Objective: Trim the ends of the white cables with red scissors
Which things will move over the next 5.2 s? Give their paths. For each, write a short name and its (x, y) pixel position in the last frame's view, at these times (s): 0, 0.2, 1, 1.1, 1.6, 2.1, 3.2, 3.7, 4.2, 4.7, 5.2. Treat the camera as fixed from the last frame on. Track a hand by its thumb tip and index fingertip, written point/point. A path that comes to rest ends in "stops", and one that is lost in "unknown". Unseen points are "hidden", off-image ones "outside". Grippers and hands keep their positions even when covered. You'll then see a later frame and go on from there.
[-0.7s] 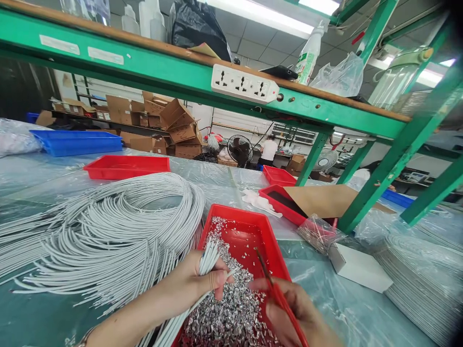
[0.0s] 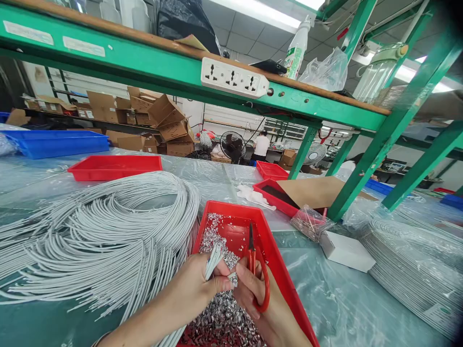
red scissors: (252, 258) (253, 258) (252, 262) (257, 262) (264, 270) (252, 279) (251, 286) (253, 273) (254, 261) (267, 267) (264, 267)
bundle of white cables: (213, 264) (212, 265) (213, 271) (210, 269) (214, 268) (206, 256) (195, 252) (229, 291) (216, 273) (214, 272) (213, 271)
left hand: (229, 279)/(228, 283) (230, 280)/(228, 285) (231, 283)/(228, 289) (230, 277)/(225, 288) (240, 296)/(231, 295) (222, 253)/(227, 250) (222, 255)/(217, 276) (251, 308)/(253, 316) (237, 290)/(236, 296) (244, 277)/(236, 294) (246, 284)/(236, 293)
right hand: (239, 262)/(242, 279) (240, 263)/(244, 282) (244, 268)/(247, 293) (243, 268)/(239, 283) (232, 270)/(236, 275) (240, 291)/(235, 257) (250, 301)/(236, 274) unknown

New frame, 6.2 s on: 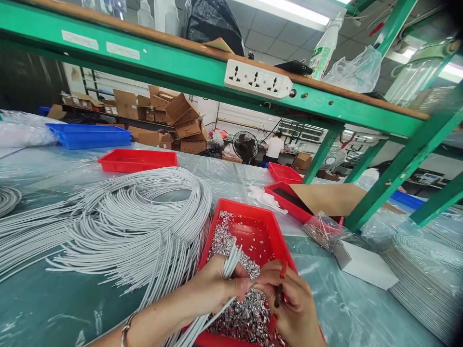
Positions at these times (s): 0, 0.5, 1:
red scissors: (281, 283) (271, 270) (273, 277)
bundle of white cables: (230, 265) (208, 261) (221, 270)
left hand: (257, 279)/(245, 286) (226, 275)/(226, 275) (245, 297)/(234, 292)
right hand: (264, 284)/(254, 290) (252, 263)/(249, 264) (250, 274)/(245, 277)

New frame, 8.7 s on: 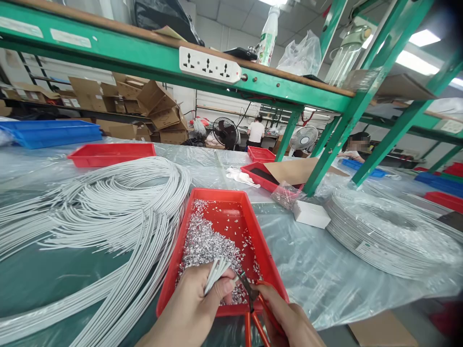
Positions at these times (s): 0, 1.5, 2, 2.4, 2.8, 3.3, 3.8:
red scissors: hidden (252, 299) (254, 289) (250, 294) (248, 293) (269, 280) (259, 256)
bundle of white cables: (215, 276) (212, 273) (206, 265) (202, 265) (206, 269) (202, 264) (206, 268)
left hand: (230, 273)/(234, 295) (233, 279)/(233, 284) (226, 266)/(229, 271) (224, 267)/(226, 271) (227, 270)/(228, 278) (224, 269)/(225, 274) (232, 275)/(229, 280)

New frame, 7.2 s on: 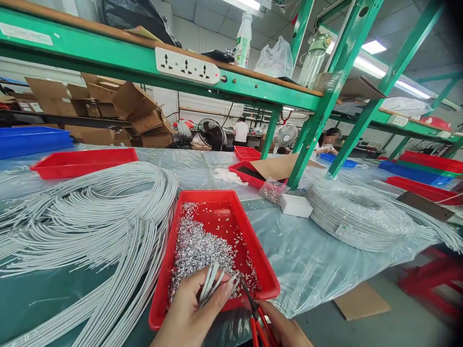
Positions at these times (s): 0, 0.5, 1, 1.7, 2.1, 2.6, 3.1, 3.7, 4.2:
red scissors: hidden hidden (278, 311) (262, 284) (261, 279) (270, 293) (255, 287) (260, 284) (266, 297)
bundle of white cables: (209, 284) (215, 285) (210, 286) (217, 296) (212, 293) (213, 297) (212, 307) (214, 300) (217, 313)
left hand: (233, 282)/(231, 290) (236, 288)/(232, 295) (231, 288)/(231, 310) (234, 302)/(238, 315) (239, 301)/(232, 315) (238, 303)/(231, 333) (239, 312)/outside (236, 304)/(232, 329) (246, 322)/outside

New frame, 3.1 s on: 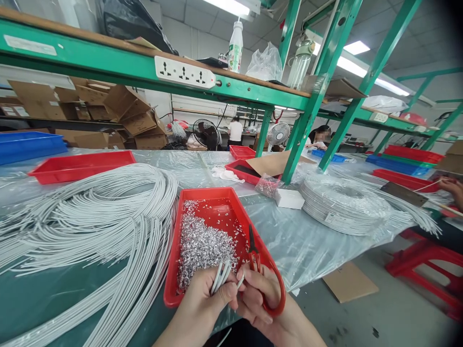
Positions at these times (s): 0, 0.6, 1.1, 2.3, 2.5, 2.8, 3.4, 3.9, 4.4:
red scissors: (255, 260) (259, 260) (263, 270) (250, 274) (256, 280) (252, 259) (257, 252) (253, 254) (242, 255)
bundle of white cables: (220, 279) (221, 275) (224, 284) (214, 263) (213, 264) (216, 268) (213, 265) (217, 272) (206, 253)
left hand: (243, 279)/(237, 309) (240, 276)/(237, 297) (248, 286)/(244, 311) (231, 263)/(229, 271) (230, 260)/(229, 283) (234, 266)/(236, 275) (233, 265)/(232, 273) (240, 272)/(238, 291) (224, 246)/(221, 255)
right hand: (245, 265)/(242, 288) (247, 265)/(243, 283) (237, 271)/(236, 276) (261, 296)/(242, 274) (264, 295)/(251, 278) (233, 265)/(238, 272) (231, 259)/(236, 268) (228, 257)/(234, 262) (246, 280)/(239, 246)

